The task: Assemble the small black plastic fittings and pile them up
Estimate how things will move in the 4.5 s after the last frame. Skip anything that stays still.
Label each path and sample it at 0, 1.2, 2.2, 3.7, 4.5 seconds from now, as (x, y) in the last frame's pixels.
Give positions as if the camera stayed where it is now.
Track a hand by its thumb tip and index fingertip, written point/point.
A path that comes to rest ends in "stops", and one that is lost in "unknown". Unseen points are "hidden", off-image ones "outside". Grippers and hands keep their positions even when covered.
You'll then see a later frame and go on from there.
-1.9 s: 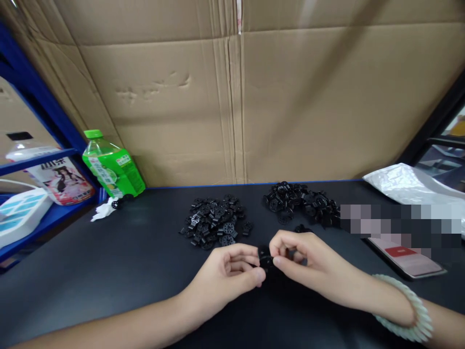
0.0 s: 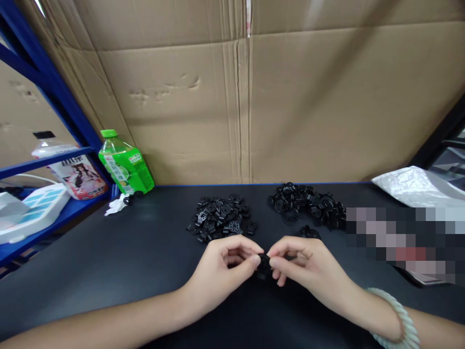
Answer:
small black plastic fitting: (308, 233) (303, 231) (269, 264) (195, 197) hidden
left hand: (263, 259)/(264, 256) (260, 272)/(277, 267) (268, 262)/(258, 266) (209, 193)/(210, 188) (263, 281)/(278, 279)
right hand: (268, 261)/(267, 263) (310, 236)/(300, 240) (270, 258)/(269, 271) (271, 264)/(271, 283) (316, 202)/(306, 199)

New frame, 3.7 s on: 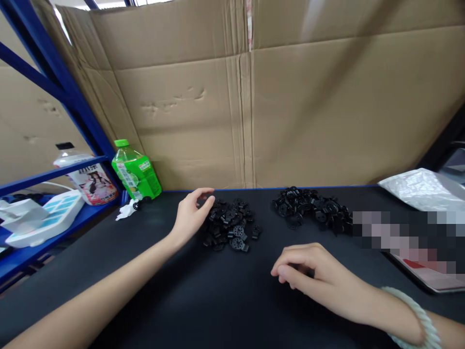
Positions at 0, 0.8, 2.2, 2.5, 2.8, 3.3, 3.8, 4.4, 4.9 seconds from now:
small black plastic fitting: hidden (315, 206) (266, 270) (267, 272) (267, 275) (204, 197) hidden hidden hidden
small black plastic fitting: hidden hidden hidden hidden hidden hidden hidden (327, 210) (280, 249)
left hand: (215, 198)/(215, 193) (268, 284)/(284, 283) (267, 264)/(259, 273) (270, 265)/(260, 274) (268, 267)/(261, 277) (207, 194)/(206, 198) (244, 231)/(249, 227) (266, 276)/(279, 277) (276, 268)/(274, 250)
right hand: (276, 268)/(277, 286) (320, 206)/(310, 203) (264, 268)/(271, 276) (267, 263)/(272, 279) (266, 266)/(273, 281) (269, 274)/(267, 296) (286, 267)/(285, 280) (329, 203)/(336, 209) (291, 242)/(289, 245)

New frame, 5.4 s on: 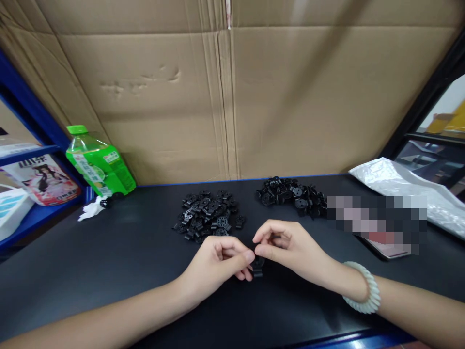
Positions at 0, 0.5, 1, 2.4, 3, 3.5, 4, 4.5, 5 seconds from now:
small black plastic fitting: (257, 265) (254, 260) (221, 212) hidden hidden hidden hidden hidden hidden
small black plastic fitting: hidden hidden hidden (307, 201) (253, 246) (250, 270) (249, 273) (250, 269) (251, 267)
left hand: (260, 257)/(254, 266) (255, 253)/(251, 267) (218, 207)/(221, 207) (249, 266)/(262, 265) (253, 244)/(249, 269) (247, 257)/(242, 287) (247, 259)/(244, 292) (247, 259)/(245, 288) (248, 254)/(247, 282)
right hand: (254, 250)/(255, 249) (255, 252)/(256, 259) (256, 248)/(248, 249) (309, 198)/(313, 200) (265, 263)/(269, 273) (251, 259)/(260, 272) (250, 260)/(262, 273) (250, 258)/(260, 272) (250, 255)/(262, 268)

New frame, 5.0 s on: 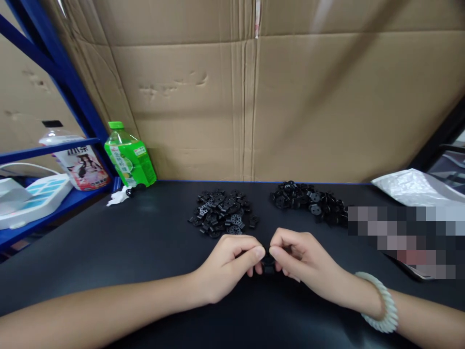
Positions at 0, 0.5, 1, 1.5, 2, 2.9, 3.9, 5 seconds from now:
small black plastic fitting: (267, 262) (267, 259) (227, 212) hidden hidden hidden hidden hidden
small black plastic fitting: hidden hidden hidden hidden (340, 209) (279, 245) (276, 269) (234, 206)
left hand: (266, 248)/(263, 277) (267, 247)/(263, 274) (233, 209)/(232, 211) (269, 274)/(284, 268) (272, 281)/(286, 277) (279, 250)/(277, 275) (275, 259)/(273, 275) (234, 202)/(237, 199)
right hand: (267, 250)/(279, 265) (267, 247)/(276, 260) (269, 261)/(272, 279) (303, 235)/(304, 243) (345, 210)/(343, 211) (309, 285)/(286, 275) (274, 258)/(283, 274) (275, 271)/(279, 287)

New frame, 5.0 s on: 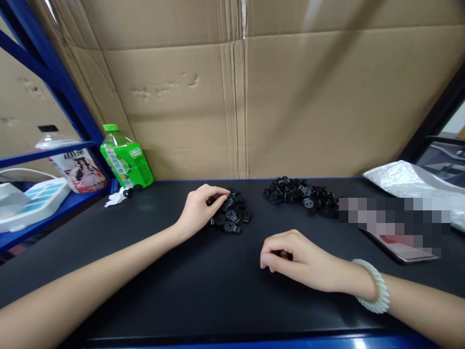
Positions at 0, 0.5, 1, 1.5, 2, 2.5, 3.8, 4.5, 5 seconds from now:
small black plastic fitting: hidden hidden hidden (310, 199) (279, 219) (257, 233) (262, 251) (257, 249) hidden
left hand: (226, 197)/(229, 195) (260, 268)/(275, 257) (258, 265)/(276, 255) (258, 265)/(276, 256) (266, 255)/(268, 246) (255, 232)/(254, 238) (261, 242)/(258, 254) (257, 238)/(255, 245) (241, 205)/(250, 201)
right hand: (262, 258)/(267, 273) (293, 234)/(295, 243) (321, 203)/(314, 207) (312, 196)/(310, 200) (281, 214)/(287, 218) (270, 253)/(270, 249) (262, 243)/(271, 253) (261, 247)/(266, 257) (261, 255)/(263, 268)

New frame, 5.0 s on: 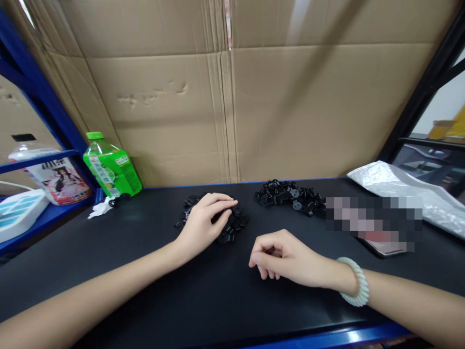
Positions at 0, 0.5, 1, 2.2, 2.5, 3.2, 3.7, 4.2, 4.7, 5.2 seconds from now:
small black plastic fitting: hidden hidden (295, 201) (252, 258) (254, 258) (215, 209) hidden hidden hidden hidden
small black plastic fitting: hidden hidden hidden hidden hidden hidden hidden (296, 193) (253, 239) (250, 254)
left hand: (231, 211)/(239, 206) (264, 298)/(283, 272) (254, 266)/(266, 253) (253, 248)/(242, 260) (253, 249)/(244, 260) (217, 204)/(216, 210) (245, 258)/(256, 256) (248, 280)/(268, 284) (254, 259)/(254, 252) (249, 247)/(242, 260)
right hand: (250, 260)/(253, 272) (314, 198)/(307, 197) (300, 200)/(296, 201) (252, 248)/(256, 255) (253, 250)/(261, 258) (254, 244)/(253, 255) (273, 214)/(270, 217) (298, 190)/(295, 193) (260, 243)/(257, 239) (257, 251)/(257, 244)

